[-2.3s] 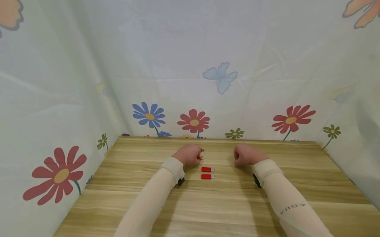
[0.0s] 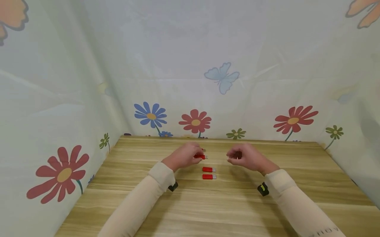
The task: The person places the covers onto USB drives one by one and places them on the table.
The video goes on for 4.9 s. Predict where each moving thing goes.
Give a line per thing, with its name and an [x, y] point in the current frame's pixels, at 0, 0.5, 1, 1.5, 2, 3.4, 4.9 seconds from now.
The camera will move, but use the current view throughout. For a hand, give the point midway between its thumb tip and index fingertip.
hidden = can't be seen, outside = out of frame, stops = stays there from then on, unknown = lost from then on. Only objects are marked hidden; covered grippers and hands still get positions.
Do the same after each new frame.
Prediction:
red USB drive: [201, 157] [204, 160] [205, 163] [208, 163] stops
clear plastic USB cap: [227, 157] [224, 160] [223, 162] [221, 163] [218, 163] stops
left hand: [204, 158] [207, 161] [208, 163] [211, 163] [213, 164] stops
right hand: [229, 158] [226, 160] [225, 162] [223, 163] [221, 164] [219, 166] [216, 164]

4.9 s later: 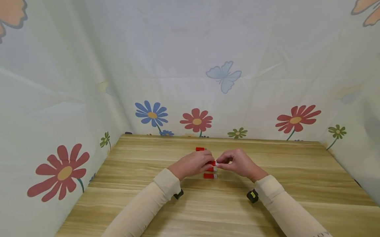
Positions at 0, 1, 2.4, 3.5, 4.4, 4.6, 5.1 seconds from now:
left hand: [215, 165] [215, 160] [212, 162] [212, 162] [211, 162] [210, 162] [208, 154]
right hand: [218, 164] [217, 160] [216, 161] [216, 162] [217, 162] [217, 162] [222, 155]

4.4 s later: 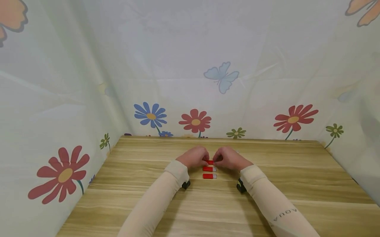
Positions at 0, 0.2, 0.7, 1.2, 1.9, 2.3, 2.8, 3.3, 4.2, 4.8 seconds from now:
left hand: [210, 163] [210, 162] [207, 154] [204, 149] [203, 149] [203, 149] [203, 149] [203, 149] [202, 147] [200, 152]
right hand: [216, 162] [216, 162] [221, 155] [228, 150] [234, 151] [236, 150] [237, 151] [238, 152] [235, 152] [234, 153]

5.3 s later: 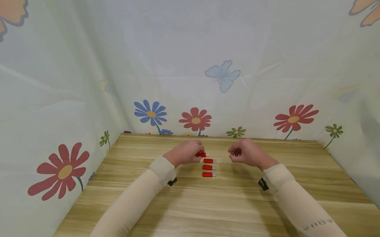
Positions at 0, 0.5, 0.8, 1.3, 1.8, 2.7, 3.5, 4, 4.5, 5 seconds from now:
red USB drive: [202, 155] [203, 158] [202, 161] [204, 164] [205, 165] [207, 167] stops
clear plastic USB cap: [229, 153] [226, 158] [224, 161] [223, 163] [221, 165] [217, 167] [216, 169] [216, 169] stops
left hand: [204, 156] [206, 160] [204, 163] [207, 165] [208, 166] [210, 169] stops
right hand: [231, 155] [227, 159] [225, 162] [225, 164] [224, 166] [218, 168] [218, 170] [216, 170] [215, 169] [214, 167]

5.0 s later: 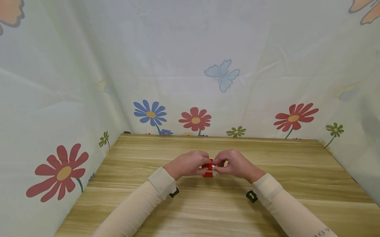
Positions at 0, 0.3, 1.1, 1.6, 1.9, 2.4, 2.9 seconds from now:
red USB drive: [209, 167] [209, 162] [210, 152] [209, 153] stops
clear plastic USB cap: [214, 167] [215, 162] [216, 152] [214, 153] stops
left hand: [211, 168] [212, 163] [212, 153] stops
right hand: [214, 167] [215, 163] [216, 153] stops

